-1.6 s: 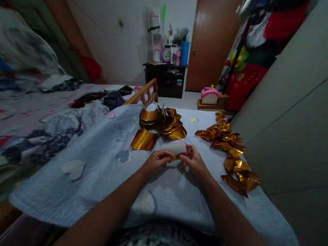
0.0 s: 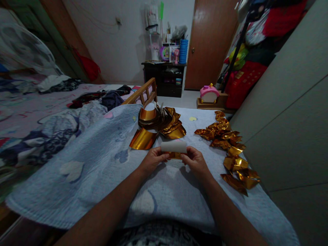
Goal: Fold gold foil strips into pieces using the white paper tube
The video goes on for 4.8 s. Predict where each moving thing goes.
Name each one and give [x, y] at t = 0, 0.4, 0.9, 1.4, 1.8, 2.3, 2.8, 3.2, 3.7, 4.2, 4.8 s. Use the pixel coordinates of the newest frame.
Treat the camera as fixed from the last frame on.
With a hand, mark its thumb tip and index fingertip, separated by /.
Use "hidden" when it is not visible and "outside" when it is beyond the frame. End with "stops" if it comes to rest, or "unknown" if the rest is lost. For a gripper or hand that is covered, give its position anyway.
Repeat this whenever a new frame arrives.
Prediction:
right hand: [180, 156]/[181, 154] [179, 156]/[181, 156] [180, 156]/[181, 158] [181, 159]/[182, 163] [180, 156]/[182, 158] [178, 156]/[177, 152] [179, 157]/[177, 152] [179, 157]/[177, 153] [182, 156]/[179, 154] stops

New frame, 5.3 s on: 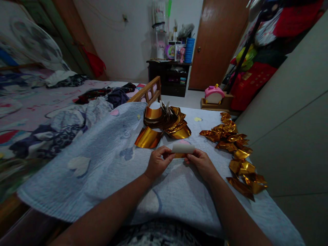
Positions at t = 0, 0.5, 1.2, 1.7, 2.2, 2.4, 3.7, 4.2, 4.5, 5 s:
gold foil sheet with white backing: [182, 150] [182, 149] [181, 150] [181, 150] [181, 154] [180, 155] [178, 156] [179, 156] [181, 157] [182, 156]
left hand: [175, 155]/[172, 156] [174, 154]/[171, 156] [173, 152]/[169, 154] [173, 152]/[170, 153] [171, 154]/[169, 155] [172, 155]/[169, 156] [176, 160]/[177, 158] stops
right hand: [186, 155]/[185, 153] [186, 155]/[185, 153] [187, 156]/[185, 154] [187, 155]/[185, 153] [188, 156]/[191, 149] [189, 157]/[190, 151] [180, 157]/[182, 158] [180, 159]/[184, 153] [186, 161]/[188, 149] [193, 161]/[189, 147]

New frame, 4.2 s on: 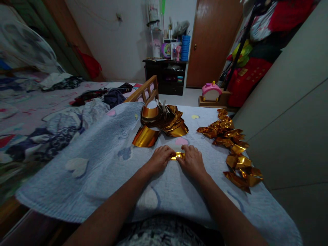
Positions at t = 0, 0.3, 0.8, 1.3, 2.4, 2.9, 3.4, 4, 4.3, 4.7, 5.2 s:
right hand: [178, 157]/[181, 150] [184, 158]/[186, 146] [191, 157]/[187, 144] [177, 156]/[178, 142] [194, 159]/[189, 143] [185, 159]/[183, 157] [189, 158]/[184, 157] [176, 160]/[177, 161] [186, 157]/[181, 156] [187, 156]/[182, 155] [189, 157]/[184, 157]

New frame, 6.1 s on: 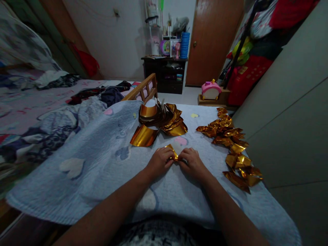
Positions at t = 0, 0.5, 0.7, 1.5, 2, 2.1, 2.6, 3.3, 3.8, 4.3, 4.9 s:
left hand: [173, 161]/[175, 160] [173, 160]/[173, 160] [174, 161]/[173, 161] [174, 159]/[172, 160] [173, 159]/[172, 160] [173, 159]/[172, 160] [174, 158]/[173, 159] [172, 159]/[173, 157] [172, 158]/[173, 156] [171, 158]/[173, 155] [173, 159]/[175, 142]
right hand: [180, 161]/[177, 161] [178, 162]/[178, 163] [179, 160]/[178, 163] [180, 158]/[181, 161] [180, 159]/[181, 161] [180, 159]/[181, 161] [179, 159]/[181, 161] [176, 159]/[180, 157] [178, 159]/[180, 153] [184, 161]/[180, 151] [178, 160]/[183, 142]

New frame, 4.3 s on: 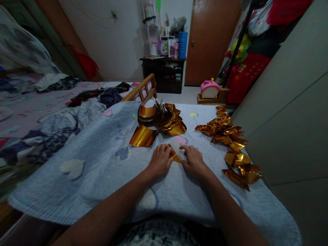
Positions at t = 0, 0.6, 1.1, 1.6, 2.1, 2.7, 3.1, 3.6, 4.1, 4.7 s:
gold foil sheet with white backing: [176, 154] [177, 150] [181, 145] [178, 148] [179, 159] [180, 162] stops
left hand: [171, 158]/[173, 154] [173, 159]/[174, 142] [175, 154]/[173, 143] [177, 156]/[172, 155] [175, 156]/[177, 154] [175, 159]/[180, 154] [176, 160]/[180, 153] [177, 160]/[181, 153] [178, 161]/[182, 153] [173, 158]/[178, 149]
right hand: [184, 160]/[180, 150] [178, 159]/[182, 142] [178, 154]/[180, 147] [178, 153]/[179, 144] [185, 150]/[184, 147] [186, 152]/[185, 150] [187, 152]/[184, 151] [186, 154]/[183, 155] [187, 155]/[183, 156] [187, 153]/[183, 153]

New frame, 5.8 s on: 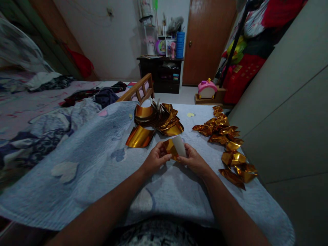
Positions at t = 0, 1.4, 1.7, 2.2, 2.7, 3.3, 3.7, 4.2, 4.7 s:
gold foil sheet with white backing: [175, 148] [176, 151] [177, 154] [175, 156] [173, 154] stops
left hand: [173, 155]/[171, 145] [173, 159]/[174, 159] [175, 163]/[176, 164] [173, 162]/[174, 163] [169, 161]/[170, 161] [171, 159]/[169, 161] stops
right hand: [176, 159]/[176, 148] [185, 150]/[186, 142] [185, 151]/[183, 147] [179, 164]/[176, 163] [177, 161]/[176, 163] [175, 159]/[175, 161] stops

